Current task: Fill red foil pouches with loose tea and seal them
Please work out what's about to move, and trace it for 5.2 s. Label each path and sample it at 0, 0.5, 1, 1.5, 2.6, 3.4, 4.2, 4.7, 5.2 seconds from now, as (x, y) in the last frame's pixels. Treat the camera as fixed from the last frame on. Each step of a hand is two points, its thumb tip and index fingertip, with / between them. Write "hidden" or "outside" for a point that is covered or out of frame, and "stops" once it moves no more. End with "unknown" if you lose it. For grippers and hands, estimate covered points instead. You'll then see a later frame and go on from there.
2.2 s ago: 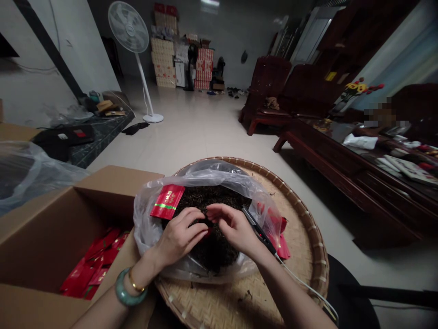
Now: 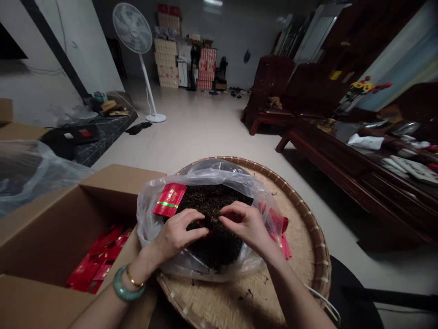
red foil tea pouch: (207, 230) (207, 232) (206, 235) (209, 226) (213, 245) (219, 240) (217, 241) (220, 246) (218, 246)
left hand: (201, 233)/(208, 231) (200, 232)/(206, 230) (202, 238)/(206, 237) (202, 236)/(205, 214) (214, 242)/(219, 240) (222, 232)/(223, 230) (223, 233)/(222, 227) (228, 243)/(224, 237) (223, 230)/(222, 240)
right hand: (221, 218)/(218, 216) (220, 218)/(216, 220) (214, 237)/(211, 239) (219, 231)/(212, 233) (229, 258)/(222, 246) (222, 229)/(222, 228) (224, 228)/(226, 231) (223, 231)/(227, 220) (224, 232)/(229, 235)

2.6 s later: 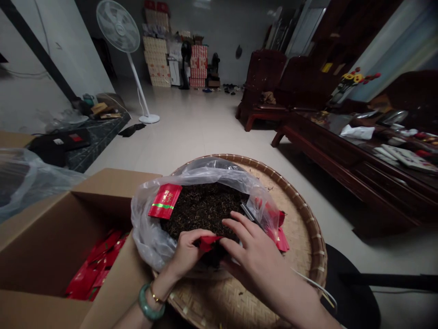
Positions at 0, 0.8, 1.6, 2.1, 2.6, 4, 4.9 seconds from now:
red foil tea pouch: (209, 244) (215, 239) (213, 240) (217, 245) stops
black handheld heat sealer: (249, 214) (249, 214) (249, 214) (249, 214) (249, 214) (239, 228) (235, 225)
left hand: (210, 241)/(215, 239) (218, 230)/(219, 228) (219, 231)/(218, 225) (224, 241)/(220, 235) (218, 228)/(218, 238) (226, 244)/(224, 237) (227, 241)/(223, 237)
right hand: (224, 256)/(217, 244) (217, 228)/(218, 226) (220, 226)/(222, 229) (218, 229)/(222, 218) (219, 230)/(226, 233) (239, 234)/(236, 224) (230, 232)/(227, 222)

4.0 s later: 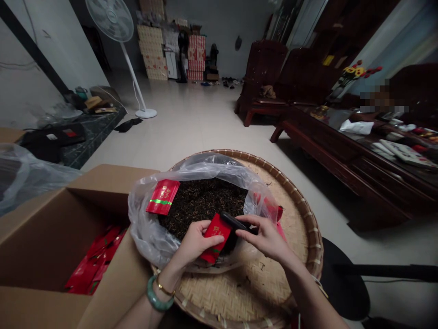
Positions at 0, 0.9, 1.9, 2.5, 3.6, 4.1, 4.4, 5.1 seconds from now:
red foil tea pouch: (163, 196) (163, 196) (163, 196) (163, 196) (166, 194) (210, 213) (221, 229) (216, 228)
black handheld heat sealer: (237, 224) (233, 221) (248, 217) (259, 226) stops
left hand: (225, 239)/(222, 233) (225, 237)/(222, 232) (228, 237)/(224, 226) (215, 214)/(220, 219) (171, 197)/(167, 198) (200, 221)/(204, 219) (217, 231)/(216, 218) (215, 229)/(215, 226)
right hand: (238, 230)/(234, 219) (228, 227)/(225, 217) (239, 216)/(235, 214) (230, 224)/(232, 232) (224, 219)/(219, 218) (231, 208)/(225, 200) (225, 219)/(223, 204) (228, 217)/(224, 214)

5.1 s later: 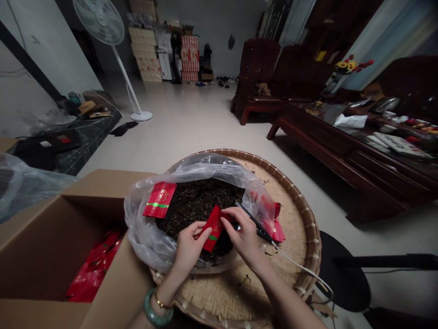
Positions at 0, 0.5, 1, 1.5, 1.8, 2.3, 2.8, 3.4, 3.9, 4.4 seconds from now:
red foil tea pouch: (212, 228) (214, 233) (214, 232) (214, 232) (208, 229) (213, 231) (213, 226) (210, 232) (198, 227) (196, 224)
left hand: (212, 229)/(212, 227) (215, 231)/(214, 230) (214, 231)/(213, 230) (213, 232)/(213, 231) (206, 228)/(205, 227) (204, 224)/(209, 222) (205, 232)/(206, 215) (208, 239)/(213, 220) (201, 230)/(201, 218) (197, 229)/(193, 217)
right hand: (225, 217)/(221, 214) (226, 220)/(220, 207) (224, 219)/(222, 206) (223, 219)/(222, 217) (227, 226)/(219, 226) (215, 231)/(209, 235) (217, 227)/(206, 225) (212, 237)/(203, 238) (227, 222)/(222, 219) (216, 209)/(214, 197)

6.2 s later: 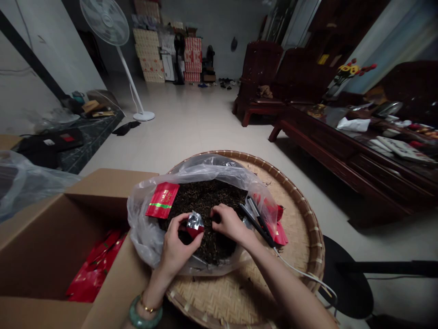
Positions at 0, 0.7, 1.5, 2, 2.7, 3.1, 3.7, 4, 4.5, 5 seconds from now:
red foil tea pouch: (194, 225) (194, 226) (196, 229) (196, 229) (199, 227) (206, 225) (205, 230) (203, 230) stops
handful of dark tea leaves: (216, 218) (224, 214) (228, 214) (230, 216) (228, 216) (224, 205) (218, 201) (213, 206) (207, 216) hidden
left hand: (198, 231)/(189, 215) (202, 230)/(191, 209) (203, 231)/(192, 209) (202, 231)/(194, 209) (190, 221)/(198, 218) (203, 217)/(208, 214) (206, 227)/(210, 228) (206, 227)/(210, 228) (204, 225)/(207, 226) (202, 230)/(204, 229)
right hand: (215, 223)/(211, 219) (231, 201)/(221, 199) (230, 204)/(224, 198) (229, 209)/(224, 204) (230, 201)/(219, 204) (229, 189)/(219, 188) (220, 187)/(213, 187) (218, 192)/(209, 189) (214, 206)/(204, 197) (214, 224)/(207, 213)

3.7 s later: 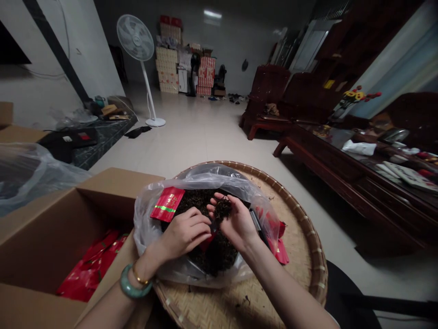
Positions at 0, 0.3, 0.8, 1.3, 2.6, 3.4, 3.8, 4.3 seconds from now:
red foil tea pouch: (207, 237) (205, 237) (204, 237) (203, 239) (214, 223) (223, 229) (226, 236) (217, 235)
handful of dark tea leaves: (222, 209) (218, 213) (211, 223) hidden hidden hidden hidden hidden
left hand: (209, 233)/(212, 235) (209, 233)/(212, 235) (207, 232)/(210, 233) (205, 236)/(207, 235) (208, 239)/(210, 213) (211, 238)/(209, 239) (215, 246)/(212, 244) (222, 242)/(222, 232)
right hand: (226, 196)/(219, 195) (224, 200)/(216, 196) (219, 213)/(210, 203) (217, 231)/(211, 220) (220, 231)/(221, 235) (226, 217)/(222, 232) (226, 221)/(226, 227) (221, 242)/(222, 235)

